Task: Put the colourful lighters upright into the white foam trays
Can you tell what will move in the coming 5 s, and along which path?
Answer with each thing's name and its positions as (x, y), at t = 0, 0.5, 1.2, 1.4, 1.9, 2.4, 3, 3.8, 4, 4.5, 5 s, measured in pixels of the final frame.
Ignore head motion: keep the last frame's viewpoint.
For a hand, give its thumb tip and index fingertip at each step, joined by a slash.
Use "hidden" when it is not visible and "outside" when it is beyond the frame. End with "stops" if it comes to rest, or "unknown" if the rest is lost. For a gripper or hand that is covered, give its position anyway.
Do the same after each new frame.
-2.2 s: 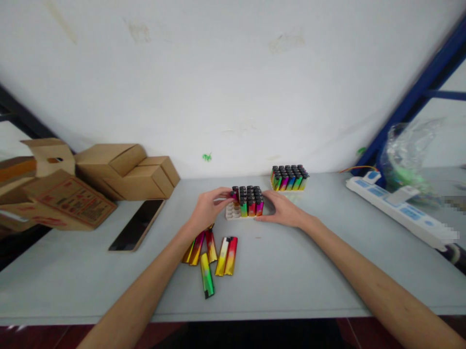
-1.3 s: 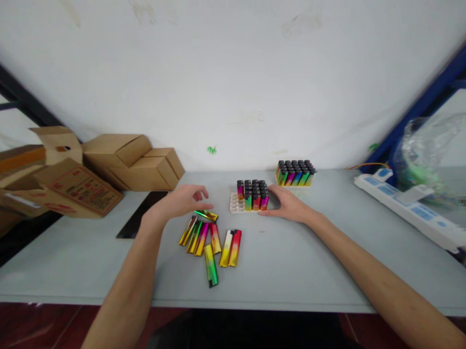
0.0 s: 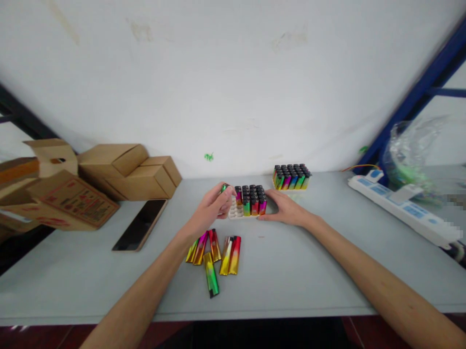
green and gold lighter: (224, 194) (223, 204) (230, 194) (232, 194) (236, 199) stops
red and gold lighter: (235, 255) (235, 255) (235, 255) (235, 255) (235, 255) (235, 255) (235, 255) (246, 221) (236, 205) (229, 206) (231, 205)
left hand: (233, 189)/(232, 198) (233, 198)/(225, 212) (234, 189)/(239, 184) (236, 192)/(233, 188) (241, 199)/(236, 193) (240, 202)/(239, 197) (242, 243)/(227, 236) (254, 212)/(251, 211) (238, 192)/(242, 194) (233, 192)/(233, 211) (236, 193)/(236, 210)

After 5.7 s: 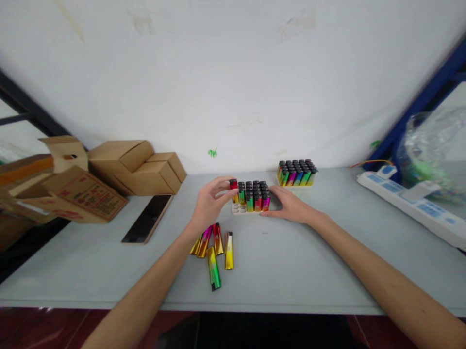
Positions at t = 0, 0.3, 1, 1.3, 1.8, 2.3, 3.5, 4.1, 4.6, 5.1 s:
red and gold lighter: (234, 191) (241, 200) (242, 199) (242, 197) (242, 197) hidden hidden hidden hidden hidden
white and gold lighter: (229, 250) (229, 250) (229, 250) (229, 250) (242, 229) (239, 201) (236, 191) (244, 201) (243, 202) (245, 209)
left hand: (240, 190)/(235, 183) (246, 200)/(240, 193) (246, 203)/(236, 200) (237, 238)/(223, 232) (255, 224)/(246, 223) (250, 196)/(243, 211) (238, 187)/(240, 181) (248, 201)/(239, 199) (250, 205)/(239, 207) (222, 215)/(211, 222)

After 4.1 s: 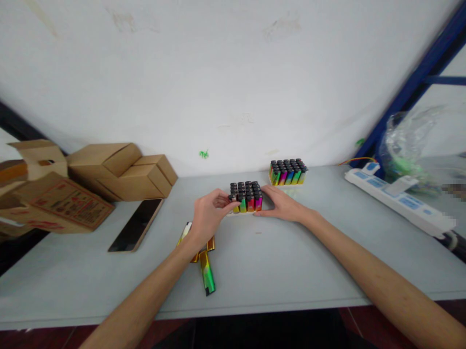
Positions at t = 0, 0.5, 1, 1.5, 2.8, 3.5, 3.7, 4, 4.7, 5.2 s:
red and gold lighter: (211, 243) (211, 243) (211, 243) (216, 211) (209, 202) (218, 197) (222, 196) (226, 198) stops
left hand: (240, 202)/(232, 201) (242, 206)/(232, 209) (214, 218)/(203, 226) (223, 203)/(215, 210) (223, 195)/(215, 210) (227, 194)/(230, 189) (228, 194)/(227, 190) (231, 197)/(233, 194) (232, 197)/(231, 195) (233, 201)/(231, 201)
right hand: (255, 215)/(254, 193) (255, 215)/(254, 193) (256, 214)/(255, 193) (260, 216)/(259, 193) (264, 219)/(263, 197) (262, 220)/(260, 197) stops

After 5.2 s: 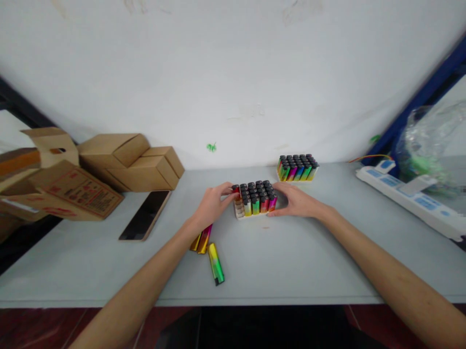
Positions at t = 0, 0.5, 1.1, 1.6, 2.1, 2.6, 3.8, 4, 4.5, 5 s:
green and gold lighter: (216, 264) (216, 264) (216, 263) (220, 190) (208, 202) (209, 201) (231, 195) (235, 196) (234, 194) (233, 192)
left hand: (241, 194)/(239, 194) (227, 202)/(222, 201) (220, 269)/(224, 267) (229, 193)/(226, 190) (215, 186)/(208, 210) (225, 194)/(213, 210) (242, 195)/(228, 195) (245, 194)/(231, 190) (242, 196)/(227, 186) (238, 193)/(233, 187)

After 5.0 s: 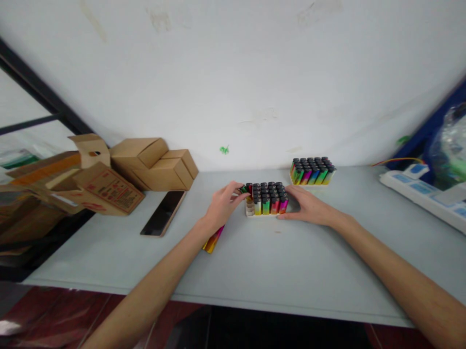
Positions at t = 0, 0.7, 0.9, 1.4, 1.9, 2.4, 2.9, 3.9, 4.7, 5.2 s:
white foam tray of lighters: (267, 203) (267, 203) (267, 203) (267, 203) (267, 203) (267, 203) (279, 201) stops
green and gold lighter: (245, 194) (248, 197) (248, 197) (249, 197) (261, 195) stops
white and gold lighter: (207, 223) (207, 223) (207, 223) (207, 223) (207, 223) (211, 222) (237, 212) (242, 204) (234, 200) (250, 196)
green and gold lighter: (208, 237) (208, 237) (208, 237) (208, 237) (208, 237) (212, 232) (238, 217) hidden (241, 221) (241, 221)
magenta and gold lighter: (215, 239) (215, 239) (215, 239) (215, 239) (215, 239) (218, 233) (241, 220) (249, 216) stops
left hand: (250, 195)/(244, 189) (247, 196)/(248, 191) (248, 196)/(248, 188) (249, 196)/(245, 194) (230, 195)/(226, 194) (223, 231)/(212, 215) (242, 220)/(236, 212) (253, 201)/(242, 213) (243, 197)/(230, 210) (253, 196)/(253, 196)
right hand: (279, 217)/(278, 195) (279, 217)/(278, 195) (279, 217)/(278, 195) (278, 217)/(278, 195) (279, 216)/(279, 195) (280, 217)/(279, 195) (294, 216)/(292, 196) (290, 218)/(291, 197) (290, 217)/(292, 198) (285, 219)/(283, 195)

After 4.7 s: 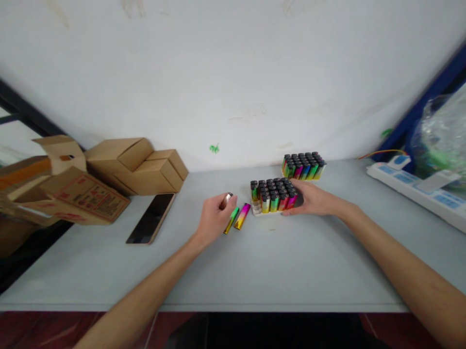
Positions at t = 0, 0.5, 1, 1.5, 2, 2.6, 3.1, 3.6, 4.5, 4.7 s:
white and gold lighter: (226, 201) (242, 195) (242, 198) (248, 198) stops
green and gold lighter: (232, 220) (232, 220) (232, 220) (232, 220) (232, 220) (232, 220) (232, 220) (229, 229) stops
magenta and gold lighter: (242, 216) (242, 216) (242, 216) (242, 216) (242, 216) (242, 216) (242, 216) (243, 218) (226, 194) (226, 199)
left hand: (235, 197)/(223, 211) (245, 196)/(245, 195) (249, 198)/(236, 197) (249, 197)/(243, 191) (251, 199)/(247, 192) (253, 200)/(248, 195) (247, 202)/(242, 197) (248, 217)/(239, 216) (227, 181)/(234, 193) (227, 182)/(228, 203)
right hand: (283, 214)/(285, 195) (279, 216)/(276, 192) stops

